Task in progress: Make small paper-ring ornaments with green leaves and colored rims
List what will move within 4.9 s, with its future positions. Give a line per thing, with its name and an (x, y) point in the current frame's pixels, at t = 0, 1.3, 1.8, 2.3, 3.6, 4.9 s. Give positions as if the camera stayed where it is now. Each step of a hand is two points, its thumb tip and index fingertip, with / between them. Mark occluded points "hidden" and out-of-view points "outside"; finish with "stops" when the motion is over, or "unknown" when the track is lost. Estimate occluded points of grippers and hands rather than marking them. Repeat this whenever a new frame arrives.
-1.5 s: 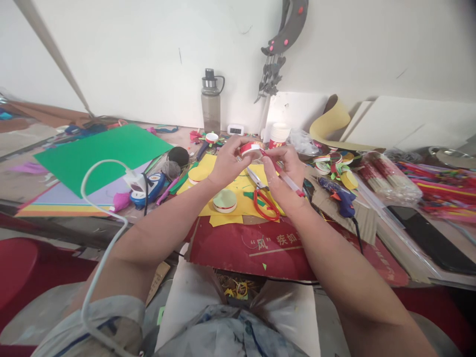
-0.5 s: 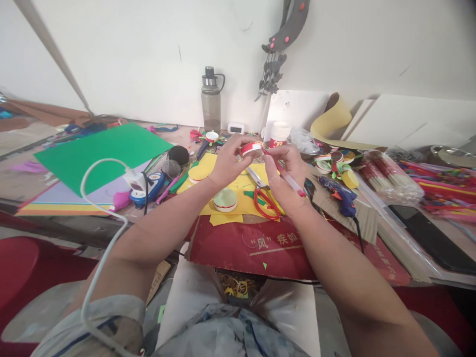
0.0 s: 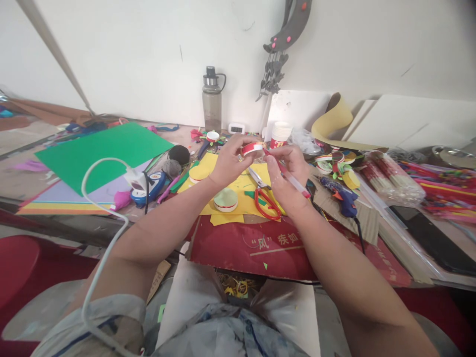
right hand: (268, 156)/(269, 155) (272, 156)/(272, 163) (270, 157)/(270, 161) (267, 159)/(268, 162) (270, 158)/(270, 162) (272, 156)/(275, 164)

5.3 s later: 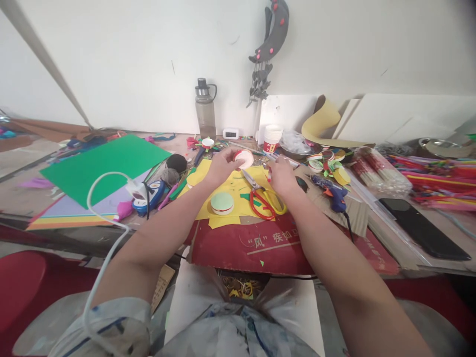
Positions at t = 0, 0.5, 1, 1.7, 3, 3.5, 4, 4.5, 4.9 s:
red and white paper cup ring: (244, 159) (247, 163) (250, 167) (252, 171) (221, 144) (220, 143) (222, 142) stops
red and clear pen: (269, 156) (249, 148) stops
scissors with red and yellow handles: (256, 190) (256, 190) (256, 190) (256, 190) (252, 182) (244, 161) (242, 163) stops
left hand: (246, 162)/(244, 154) (247, 166)/(245, 160) (249, 154)/(250, 161) (232, 158)/(229, 167) (226, 144)/(219, 143) (223, 144)/(222, 135) (217, 132)/(224, 135) stops
right hand: (270, 173)/(266, 170) (255, 161)/(254, 160) (258, 163)/(256, 168) (261, 161)/(255, 166) (259, 192)/(259, 184) (237, 183)/(238, 173) (241, 177)/(249, 183) stops

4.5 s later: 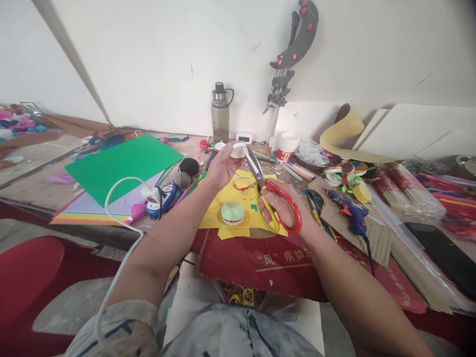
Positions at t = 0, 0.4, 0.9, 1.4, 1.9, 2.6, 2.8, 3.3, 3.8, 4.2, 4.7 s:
right hand: (257, 192)/(267, 201) (256, 191)/(265, 200) (259, 192)/(268, 201) (260, 193)/(270, 201) (260, 194)/(268, 202) (253, 195)/(265, 195) (251, 191)/(263, 193) (248, 190)/(262, 196) (250, 194)/(261, 197) (251, 196)/(261, 197) (247, 193)/(259, 193)

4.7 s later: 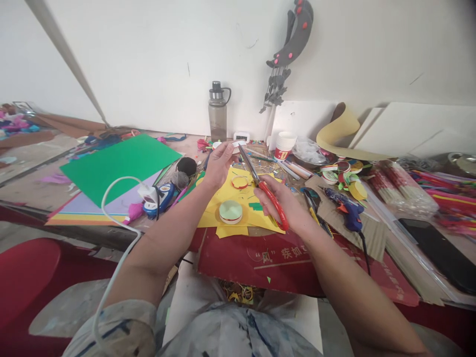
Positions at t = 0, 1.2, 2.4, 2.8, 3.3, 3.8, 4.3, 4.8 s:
red and white paper cup ring: (237, 146) (229, 151) (232, 154) (233, 153) (235, 153) stops
left hand: (234, 145)/(239, 145) (240, 145)/(232, 149) (240, 149)/(237, 150) stops
right hand: (244, 191)/(256, 192) (259, 186)/(260, 173) (255, 187)/(255, 184) (263, 187)/(254, 176) (267, 185)/(259, 171) (267, 185)/(261, 176) (266, 184)/(260, 174) (266, 183)/(266, 171)

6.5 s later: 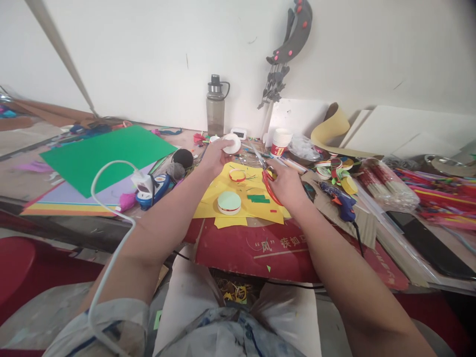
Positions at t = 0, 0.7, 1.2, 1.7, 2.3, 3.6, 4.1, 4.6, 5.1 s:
red and white paper cup ring: (231, 144) (231, 138) (229, 136) (228, 134) (236, 139) stops
left hand: (235, 142)/(234, 139) (234, 137)/(230, 134) (233, 139)/(228, 134) (231, 136)/(229, 133) (242, 144)/(233, 136) (228, 129)/(230, 134) stops
right hand: (265, 173)/(260, 164) (255, 168)/(258, 172) (251, 171)/(258, 180) (254, 176)/(253, 172) (247, 172)/(257, 179) (248, 169)/(256, 185) (249, 167)/(259, 187) stops

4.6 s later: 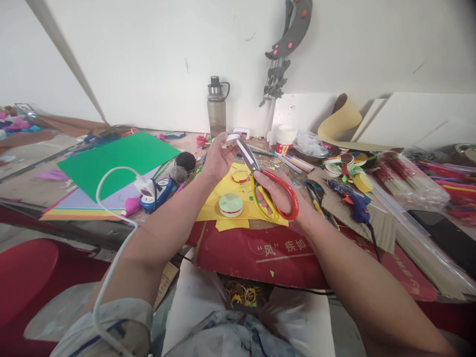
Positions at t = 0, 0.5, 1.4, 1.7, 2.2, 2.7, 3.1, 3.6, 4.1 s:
right hand: (247, 168)/(259, 189) (247, 169)/(260, 189) (248, 170)/(259, 187) (244, 172)/(258, 184) (241, 175)/(251, 187) (244, 175)/(255, 187) (243, 174)/(257, 187) (243, 173)/(259, 188) (236, 176)/(252, 185)

